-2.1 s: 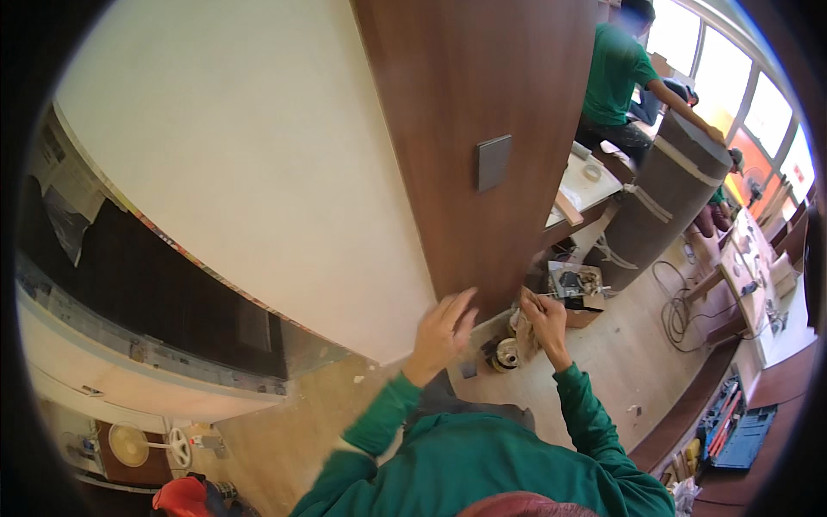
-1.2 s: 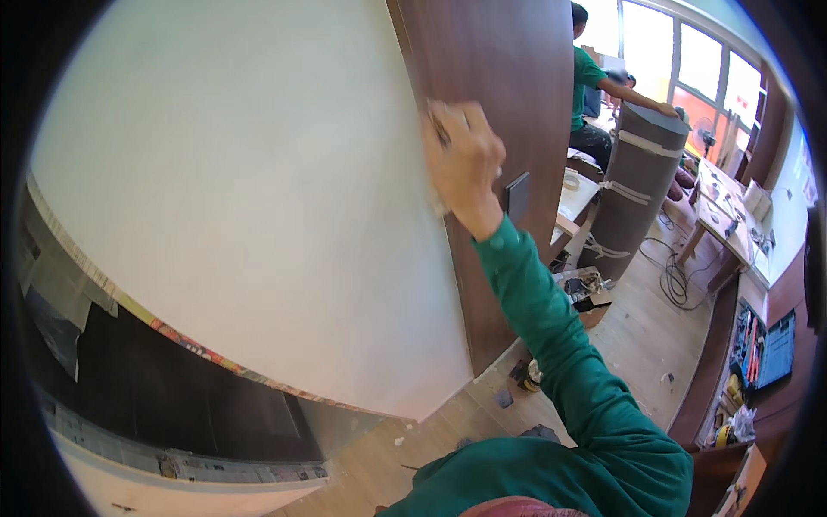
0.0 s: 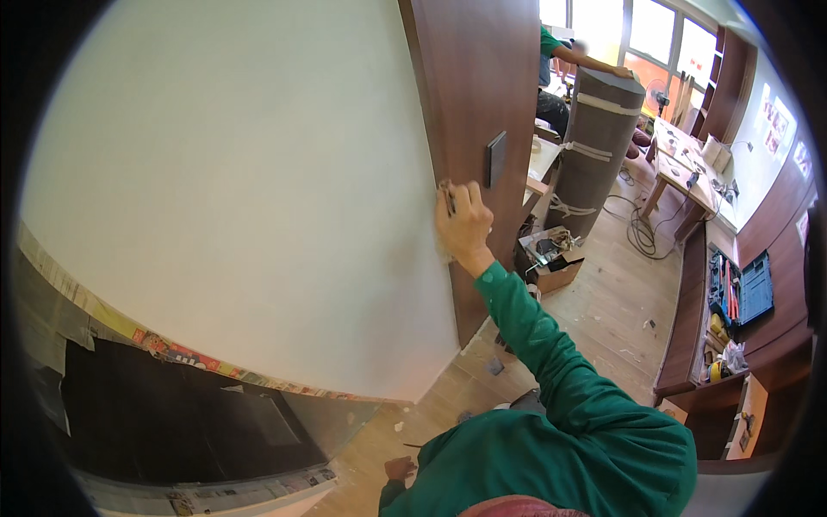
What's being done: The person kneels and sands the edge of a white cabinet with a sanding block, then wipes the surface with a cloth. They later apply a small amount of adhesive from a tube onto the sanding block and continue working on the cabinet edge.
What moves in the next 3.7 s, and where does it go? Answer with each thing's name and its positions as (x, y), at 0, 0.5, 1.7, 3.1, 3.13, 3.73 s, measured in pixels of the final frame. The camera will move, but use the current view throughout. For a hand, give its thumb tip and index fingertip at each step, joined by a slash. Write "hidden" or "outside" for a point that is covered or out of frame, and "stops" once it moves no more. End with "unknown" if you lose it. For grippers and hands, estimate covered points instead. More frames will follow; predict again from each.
stained beige cloth rag: (442, 239) (430, 209) (439, 285) (646, 314) (642, 343) (644, 283)
left hand: (410, 459)/(410, 462) (401, 465)/(401, 466) (403, 495)/(401, 492) (431, 289)/(421, 280) (439, 271)/(429, 262) (452, 254)/(422, 248)
right hand: (439, 181)/(444, 177) (430, 155)/(435, 147) (439, 246)/(446, 247) (637, 352)/(647, 327) (639, 329)/(646, 306) (645, 233)/(630, 228)

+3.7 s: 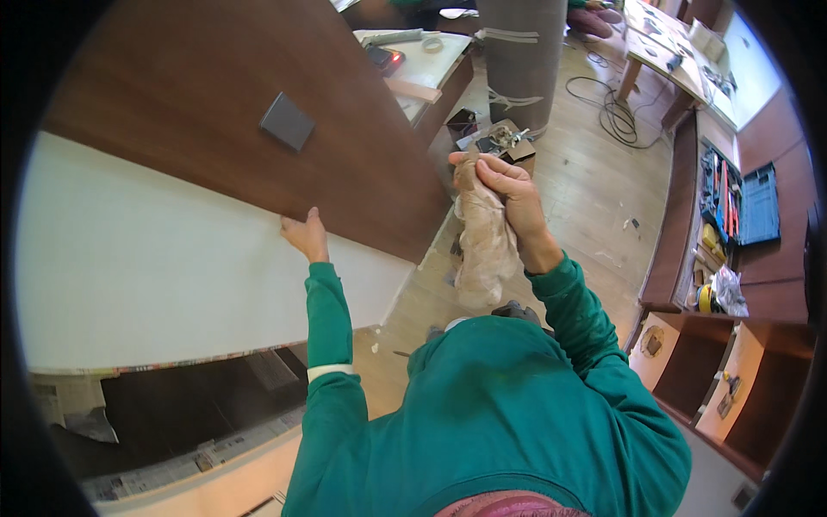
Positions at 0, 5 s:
stained beige cloth rag: (482, 239) (224, 228)
right hand: (482, 161)/(456, 157) (217, 193)/(219, 190)

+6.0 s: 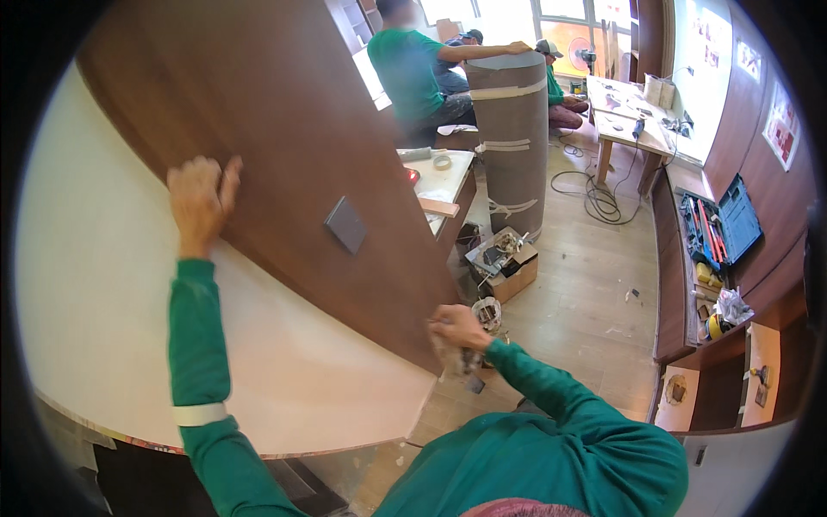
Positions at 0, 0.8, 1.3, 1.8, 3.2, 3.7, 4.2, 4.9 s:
stained beige cloth rag: (452, 355) (578, 352) (520, 347) (469, 365) (617, 378) (617, 363) (656, 382) (585, 389)
left hand: (235, 159)/(217, 180) (472, 442)/(461, 447) (493, 374)/(488, 367) (471, 380)/(469, 378) (508, 372)/(503, 374) (560, 363)/(563, 363) (578, 389)/(577, 392) (595, 390)/(580, 387)
right hand: (430, 326)/(435, 322) (583, 322)/(584, 323) (515, 316)/(513, 318) (467, 355)/(469, 355) (632, 364)/(628, 370) (633, 345)/(627, 350) (666, 364)/(662, 371) (644, 405)/(641, 411)

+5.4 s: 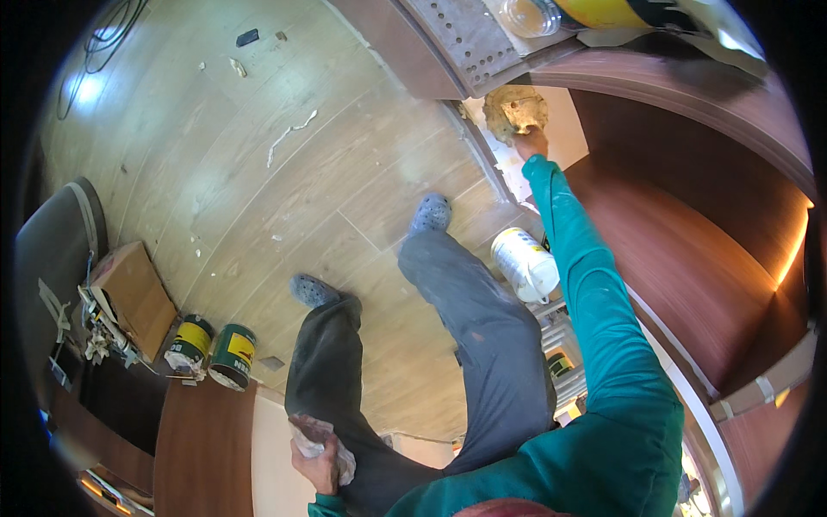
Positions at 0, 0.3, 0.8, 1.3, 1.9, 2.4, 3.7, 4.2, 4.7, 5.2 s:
stained beige cloth rag: (323, 446) (316, 438) (316, 436) (286, 478) outside outside (532, 485) (539, 475) (554, 476) outside
flat metal scraper blade with red spot: (521, 115) (530, 114) (538, 140) outside outside outside (532, 462) (536, 456) (568, 458) outside
white tube with red nozzle: hidden hidden hidden hidden hidden hidden (562, 382) (556, 378) (580, 417) outside
left hand: (331, 437)/(307, 425) (327, 432)/(301, 418) (323, 429)/(300, 414) (262, 467)/(285, 453) outside outside (539, 473)/(535, 475) (543, 466)/(540, 466) (567, 466)/(561, 466) outside
right hand: (513, 132)/(522, 128) (517, 122)/(548, 115) (542, 148)/(545, 148) (462, 487)/(463, 476) outside outside (561, 377)/(565, 375) (554, 375)/(557, 373) (577, 419)/(580, 411) outside

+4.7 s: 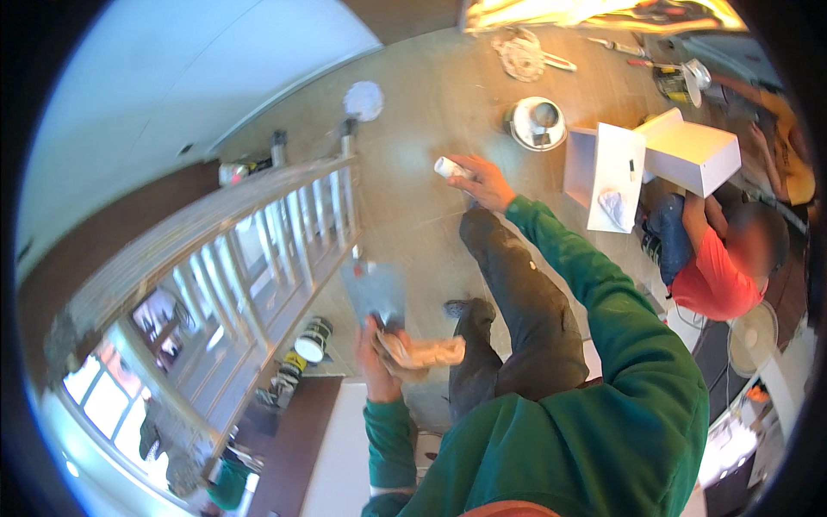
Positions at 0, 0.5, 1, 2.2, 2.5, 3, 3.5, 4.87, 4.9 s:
stained beige cloth rag: (420, 353) (394, 514) outside outside outside outside outside outside outside
flat metal scraper blade with red spot: (376, 295) (364, 494) outside outside outside outside outside outside outside
white tube with red nozzle: (454, 169) (415, 482) (372, 516) outside outside outside outside outside outside
left hand: (360, 319)/(375, 323) (358, 502)/(370, 494) outside outside outside outside outside outside outside
right hand: (450, 180)/(448, 161) (392, 478)/(371, 461) (369, 511)/(357, 501) outside (349, 516)/(335, 511) outside/(336, 511) outside/(343, 511) outside outside

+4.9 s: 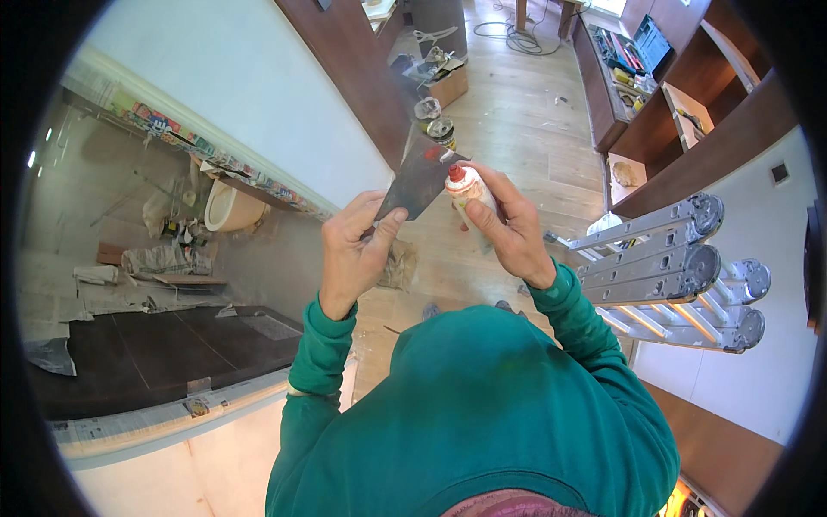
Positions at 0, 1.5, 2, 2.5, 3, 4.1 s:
stained beige cloth rag: (398, 264) (324, 244) (329, 251) (405, 265) (326, 234) (339, 216)
flat metal scraper blade with red spot: (419, 174) (442, 195) (428, 189) (414, 188) (418, 181) (424, 167)
white tube with red nozzle: (470, 200) (482, 224) (477, 234) (454, 212) (451, 205) (455, 186)
left hand: (403, 212)/(400, 200) (413, 228)/(414, 213) (406, 224)/(401, 209) (399, 219)/(392, 206) (400, 214)/(397, 199) (407, 200)/(404, 188)
right hand: (469, 204)/(462, 169) (482, 209)/(466, 188) (490, 227)/(460, 207) (459, 194)/(439, 182) (455, 188)/(431, 177) (459, 172)/(437, 162)

